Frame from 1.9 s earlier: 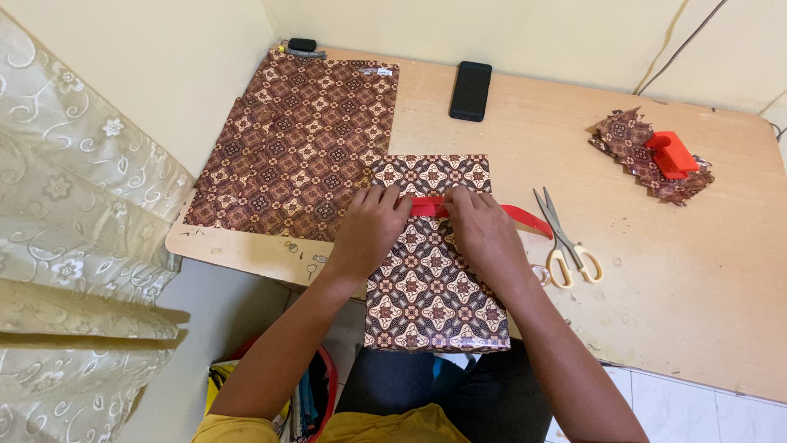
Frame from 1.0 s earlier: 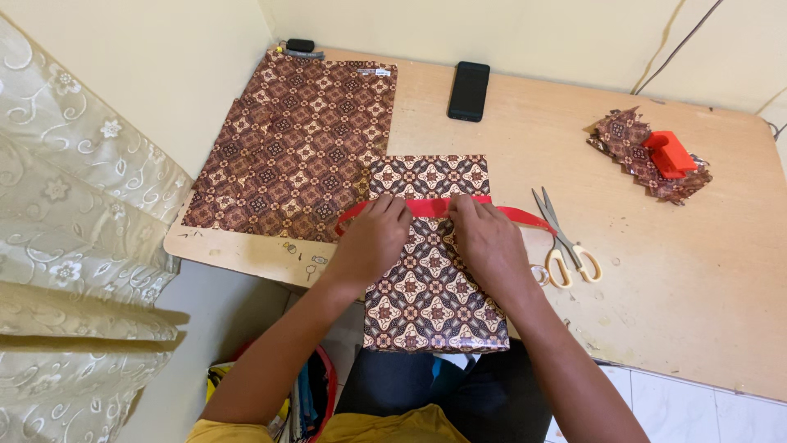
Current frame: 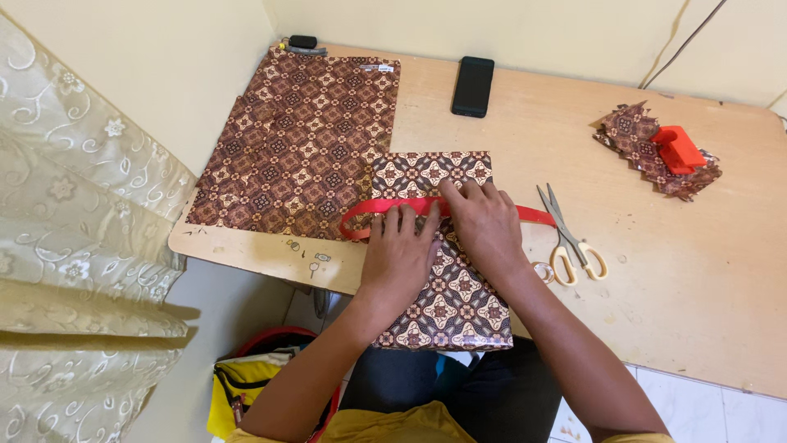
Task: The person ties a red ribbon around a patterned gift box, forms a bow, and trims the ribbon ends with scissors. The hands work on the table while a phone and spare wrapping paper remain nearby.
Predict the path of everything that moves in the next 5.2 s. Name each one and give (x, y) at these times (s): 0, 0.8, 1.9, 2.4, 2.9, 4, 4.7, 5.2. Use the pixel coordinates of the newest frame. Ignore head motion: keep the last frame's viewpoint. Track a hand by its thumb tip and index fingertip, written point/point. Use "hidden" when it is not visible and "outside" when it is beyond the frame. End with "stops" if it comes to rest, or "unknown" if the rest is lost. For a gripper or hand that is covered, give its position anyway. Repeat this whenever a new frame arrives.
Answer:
red satin ribbon: (428, 204) (432, 207) (449, 205) (449, 205) (447, 205) (445, 206) (438, 206) (437, 206)
left hand: (437, 245)/(430, 206) (438, 245)/(433, 208) (420, 204)/(430, 187) (426, 193)/(425, 191) (425, 207)/(423, 205) (416, 211)/(419, 208) stops
right hand: (458, 205)/(451, 190) (464, 196)/(463, 180) (488, 206)/(499, 217) (489, 205)/(501, 214) (497, 205)/(496, 214) (498, 202)/(504, 204) (453, 244)/(452, 218) (459, 242)/(456, 208)

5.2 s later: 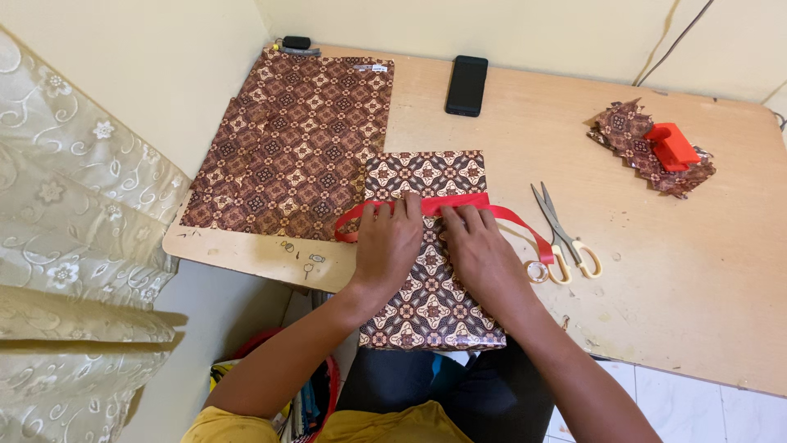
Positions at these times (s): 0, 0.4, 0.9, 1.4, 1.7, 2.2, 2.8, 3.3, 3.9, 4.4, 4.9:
red satin ribbon: (432, 206) (432, 205) (433, 206) (431, 205) (432, 205) (430, 205) (431, 206) (442, 203) (438, 205) (454, 203) (449, 205)
left hand: (409, 212)/(409, 205) (410, 214)/(409, 204) (412, 214)/(409, 207) (413, 211)/(409, 211) (415, 212)/(410, 214) (409, 213)/(407, 208) (410, 216)/(409, 212) (420, 191)/(411, 186) (419, 207)/(415, 200) (426, 211)/(437, 194) (423, 207)/(422, 196)

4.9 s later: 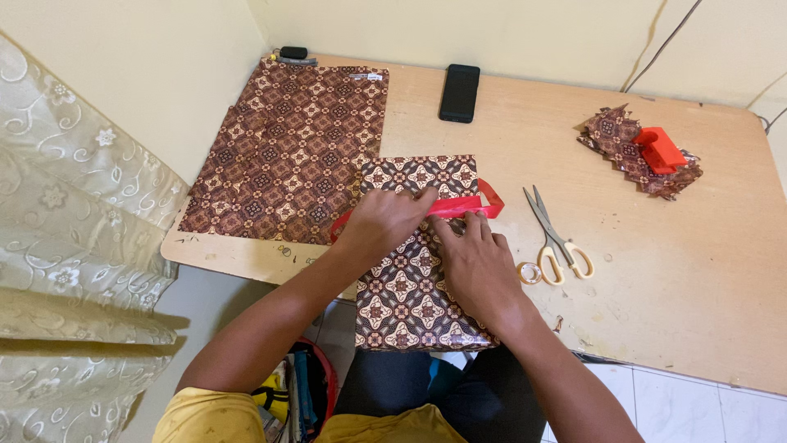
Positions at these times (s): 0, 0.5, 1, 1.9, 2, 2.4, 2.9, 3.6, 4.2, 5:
red satin ribbon: (443, 207) (440, 207) (441, 207) (438, 208) (438, 207) (432, 208) (429, 207) (434, 207) (426, 209) (424, 206)
left hand: (417, 209)/(417, 198) (418, 206)/(413, 199) (413, 204)/(410, 196) (411, 206)/(412, 186) (411, 208)/(406, 189) (421, 190)/(410, 189) (428, 195)/(406, 187) (426, 231)/(421, 201) (419, 225)/(408, 196) (361, 236)/(361, 245)
right hand: (453, 250)/(439, 213) (454, 251)/(431, 216) (451, 248)/(428, 217) (447, 258)/(428, 218) (447, 257)/(428, 217) (446, 258)/(428, 216) (444, 258)/(428, 217) (472, 211)/(495, 182) (521, 219)/(518, 212) (475, 243)/(478, 231)

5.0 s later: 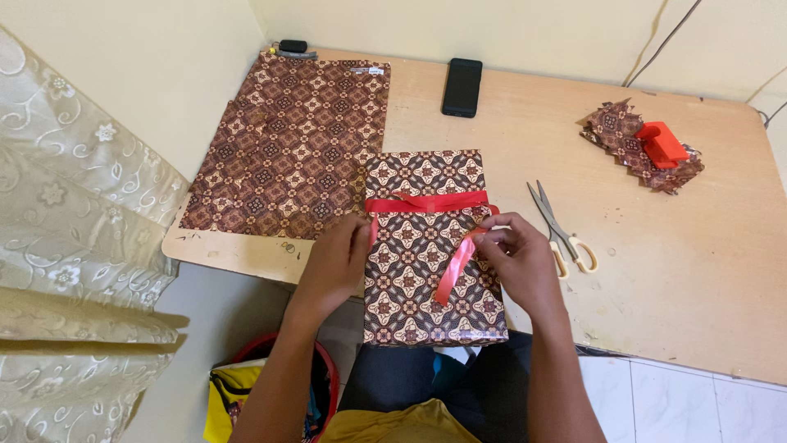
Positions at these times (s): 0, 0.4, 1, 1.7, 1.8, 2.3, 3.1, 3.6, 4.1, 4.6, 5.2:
left hand: (365, 232)/(365, 241) (389, 224)/(395, 226) (400, 243)/(373, 223) (429, 290)/(422, 263) (431, 287)/(420, 270) (441, 279)/(419, 235) (450, 284)/(418, 228) (455, 283)/(424, 221) (449, 272)/(417, 215) (442, 232)/(431, 228) (439, 243)/(427, 240)
right hand: (479, 239)/(482, 228) (465, 240)/(471, 227) (460, 248)/(466, 235) (456, 260)/(450, 226) (453, 256)/(451, 229) (480, 231)/(483, 209) (482, 206)/(485, 196) (481, 208)/(484, 190) (477, 208)/(478, 202) (474, 221)/(471, 202) (475, 201)/(476, 186)

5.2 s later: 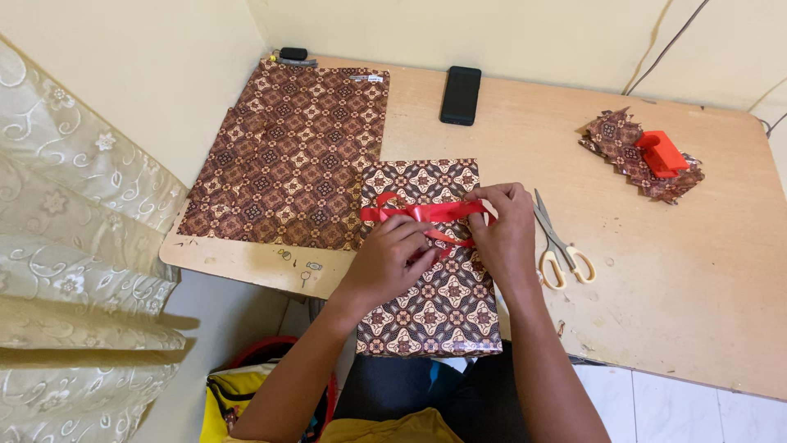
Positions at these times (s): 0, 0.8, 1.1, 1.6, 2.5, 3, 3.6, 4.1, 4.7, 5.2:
left hand: (436, 254)/(424, 250) (437, 259)/(433, 232) (415, 254)/(426, 218) (397, 252)/(391, 218) (423, 270)/(423, 254) (421, 255)/(420, 240) (432, 261)/(429, 244) (435, 262)/(425, 233) (424, 224)/(423, 222) (423, 215)/(420, 213)
right hand: (473, 211)/(473, 196) (454, 263)/(450, 237) (432, 270)/(439, 235) (448, 239)/(452, 225) (443, 273)/(452, 248) (463, 257)/(464, 248) (440, 248)/(437, 234) (467, 243)/(463, 221) (465, 239)/(477, 209) (453, 254)/(471, 229)

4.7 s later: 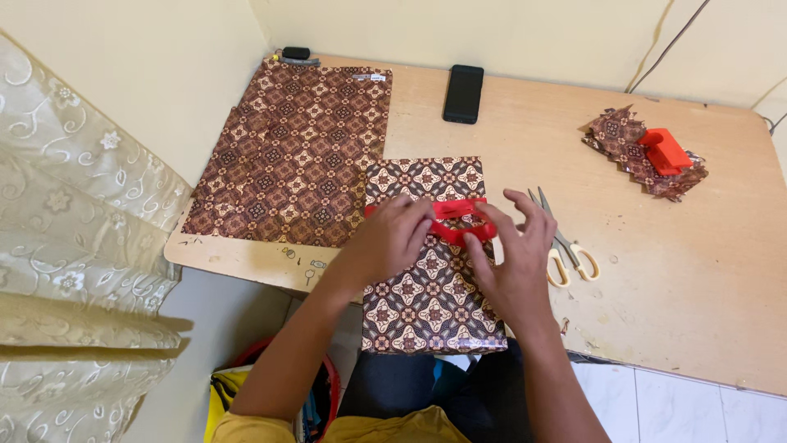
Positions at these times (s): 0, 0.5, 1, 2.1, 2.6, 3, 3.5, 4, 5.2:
red satin ribbon: (443, 214) (443, 215) (443, 214) (439, 236) (442, 212) (433, 218) (432, 217) (435, 216) (429, 223)
left hand: (426, 224)/(425, 221) (425, 215)/(423, 212) (421, 224)/(417, 219) (427, 250)/(412, 235) (426, 241)/(429, 234) (457, 297)/(431, 249) (468, 300)/(433, 249) (463, 306)/(434, 257) (454, 312)/(419, 256)
right hand: (468, 238)/(480, 208) (455, 253)/(474, 228) (463, 250)/(483, 244) (447, 231)/(445, 217) (445, 262)/(452, 239) (475, 241)/(478, 229) (483, 204)/(486, 186) (481, 213)/(486, 194) (448, 281)/(461, 253)

